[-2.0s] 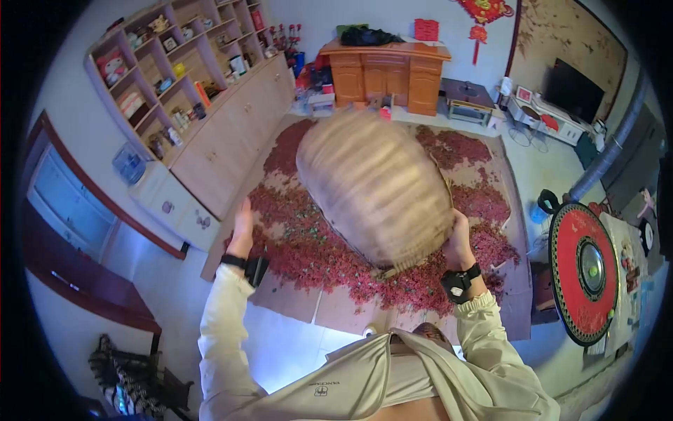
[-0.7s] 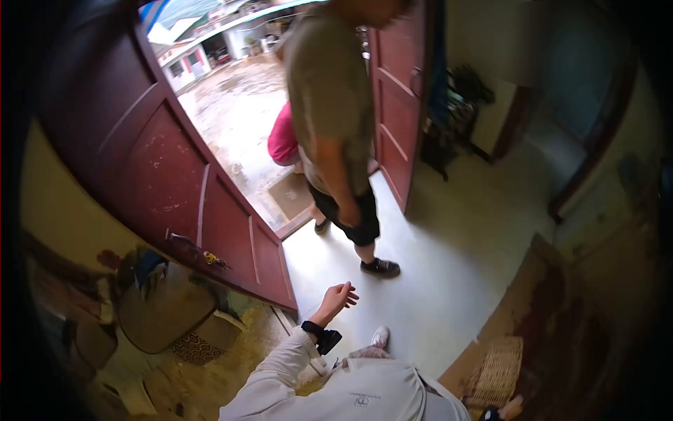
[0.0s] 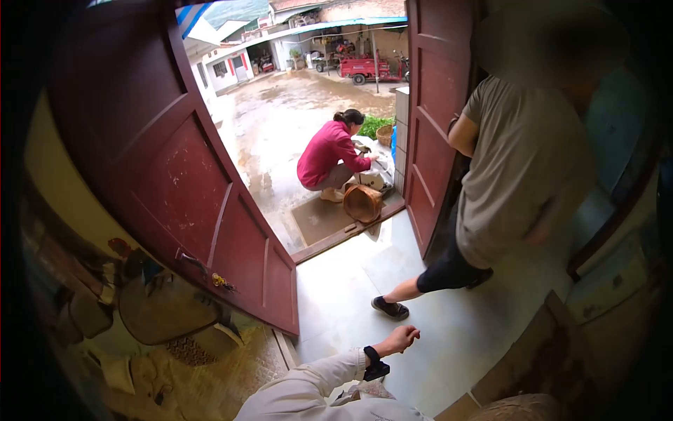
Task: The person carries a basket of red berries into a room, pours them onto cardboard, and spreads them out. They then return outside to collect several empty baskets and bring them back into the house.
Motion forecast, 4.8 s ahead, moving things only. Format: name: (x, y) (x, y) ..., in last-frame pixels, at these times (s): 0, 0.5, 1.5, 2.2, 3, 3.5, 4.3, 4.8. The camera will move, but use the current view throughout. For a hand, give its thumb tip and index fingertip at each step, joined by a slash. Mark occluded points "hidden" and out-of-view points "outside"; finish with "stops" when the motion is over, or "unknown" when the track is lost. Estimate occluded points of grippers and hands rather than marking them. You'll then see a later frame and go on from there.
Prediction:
round light-tan wicker basket: (515, 408) hidden hidden hidden (441, 307) (359, 188) (296, 160) (291, 153)
left hand: (420, 330)/(418, 337) (581, 368)/(587, 356) unknown

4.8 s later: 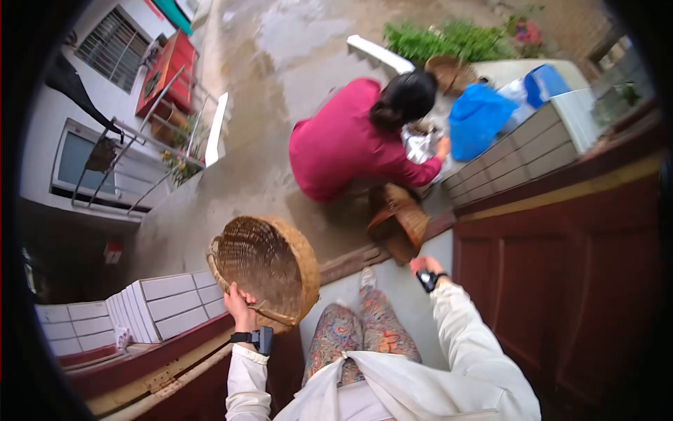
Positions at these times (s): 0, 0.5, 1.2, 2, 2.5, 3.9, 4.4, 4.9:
round light-tan wicker basket: (266, 272) (264, 290) (240, 261) (230, 209) (217, 153) (216, 245) stops
oval orange-brown wicker basket: (397, 223) (406, 221) (399, 264) (379, 168) (228, 61) (162, 233) (173, 270) (179, 262)
left hand: (233, 281)/(235, 289) (245, 276)/(247, 280) (200, 250)/(203, 258) (172, 167)/(175, 180) (181, 113)/(179, 122) (143, 248)/(146, 246) (165, 257)/(171, 266) (174, 235)/(176, 240)
right hand: (420, 255)/(416, 259) (381, 216)/(385, 223) (422, 242)/(417, 253) (443, 86)/(412, 85) (198, 18)/(198, 29) (114, 204)/(118, 207) (166, 138)/(169, 141) (215, 126)/(211, 128)

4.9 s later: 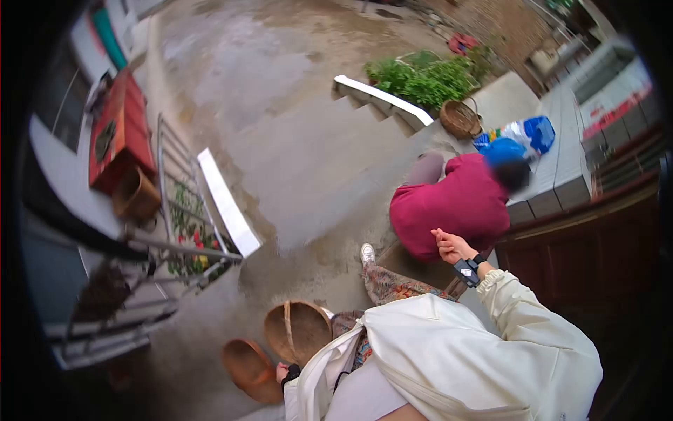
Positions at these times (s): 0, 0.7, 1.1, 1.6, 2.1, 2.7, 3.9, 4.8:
round brown wicker basket with wire hook: (461, 119) (461, 119) (461, 119) (461, 119) (461, 119) (463, 120) (452, 86) (407, 99)
left hand: (281, 359)/(287, 363) (286, 199)/(288, 208) (340, 103)/(337, 105) (441, 79)/(437, 80) (480, 89)/(480, 90) (474, 110)/(474, 111) (464, 68)/(462, 64) (419, 69)/(414, 63)
right hand: (440, 228)/(435, 232) (462, 150)/(457, 150) (480, 139)/(476, 137) (502, 133)/(500, 132) (510, 138)/(508, 137) (502, 127)/(499, 127) (462, 141)/(464, 141) (443, 280)/(445, 277)

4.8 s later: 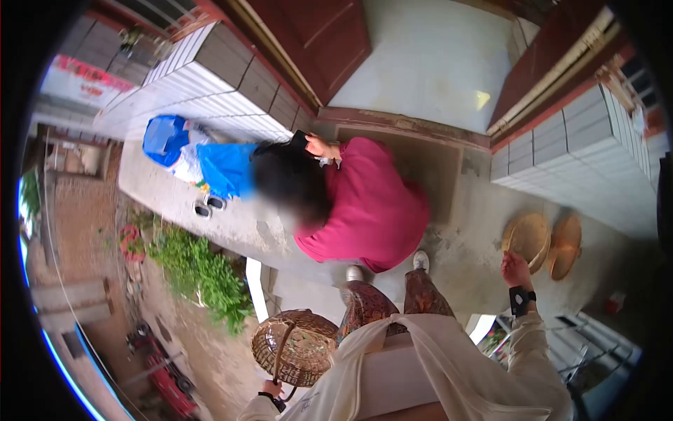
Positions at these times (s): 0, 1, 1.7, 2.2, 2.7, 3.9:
round brown wicker basket with wire hook: (297, 347) (423, 363) (469, 271) (496, 195) (463, 107) outside
left hand: (282, 381)/(281, 389) (443, 384)/(436, 389) (522, 306)/(521, 308) (532, 209)/(531, 204) (447, 44)/(452, 37) outside
right hand: (512, 253)/(508, 252) (515, 180)/(512, 183) (514, 206)/(506, 211) (560, 144)/(550, 140) (538, 77)/(522, 68) outside

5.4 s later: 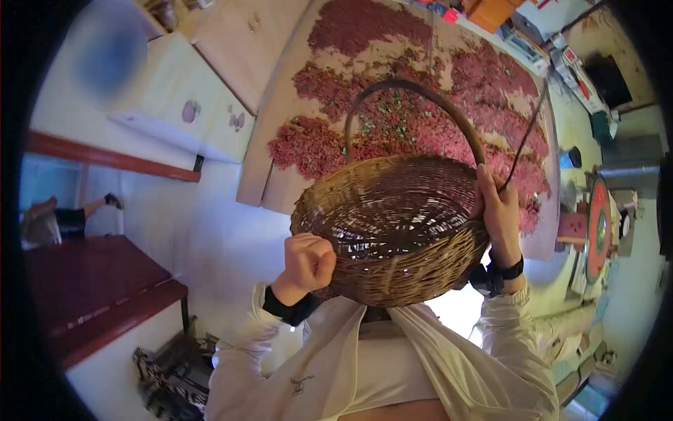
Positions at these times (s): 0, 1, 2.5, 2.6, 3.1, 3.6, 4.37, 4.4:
round brown wicker basket with wire hook: (391, 228) (344, 141) (341, 143) (339, 138) (327, 144) (326, 164) (302, 192) (300, 190)
left hand: (340, 243)/(326, 254) (313, 186)/(320, 180) (300, 157)/(289, 162) (298, 139)/(286, 149) (293, 127)/(283, 143) (298, 152)/(287, 165) (283, 178)/(278, 185) (282, 178)/(277, 185)
right hand: (474, 171)/(468, 198) (409, 141)/(402, 162) (398, 118)/(395, 137) (400, 105)/(398, 125) (389, 111)/(389, 132) (381, 152)/(377, 163) (347, 184)/(343, 193) (346, 182)/(342, 191)

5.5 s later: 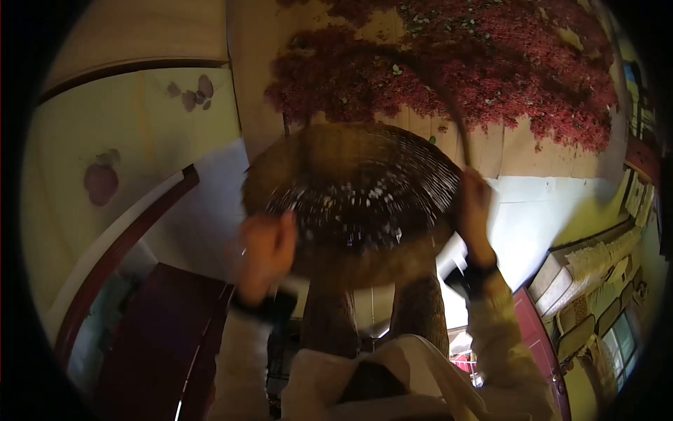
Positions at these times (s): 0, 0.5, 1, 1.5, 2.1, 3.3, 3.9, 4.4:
round brown wicker basket with wire hook: (354, 206) (385, 235) (405, 252) (406, 249) (400, 250) (511, 372) hidden (558, 403)
left hand: (296, 213)/(291, 235) (326, 229)/(329, 219) (339, 198)/(339, 194) (362, 168)/(364, 157) (346, 220)/(346, 219) (442, 403)/(387, 386) unknown
right hand: (453, 171)/(447, 184) (453, 232)/(448, 245) (489, 294)/(483, 297) (478, 294)/(473, 299) (464, 304)/(464, 304) (627, 277)/(601, 278) unknown

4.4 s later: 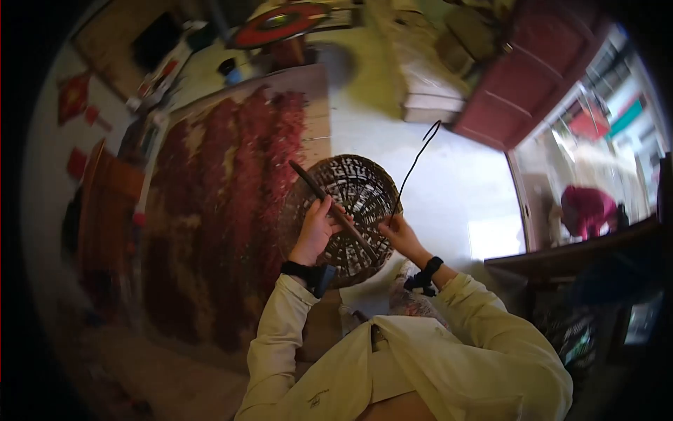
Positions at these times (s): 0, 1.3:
round brown wicker basket with wire hook: (342, 219) (566, 129)
left hand: (324, 195)/(332, 202) (565, 125)/(564, 126)
right hand: (382, 224)/(387, 220) (560, 172)/(568, 182)

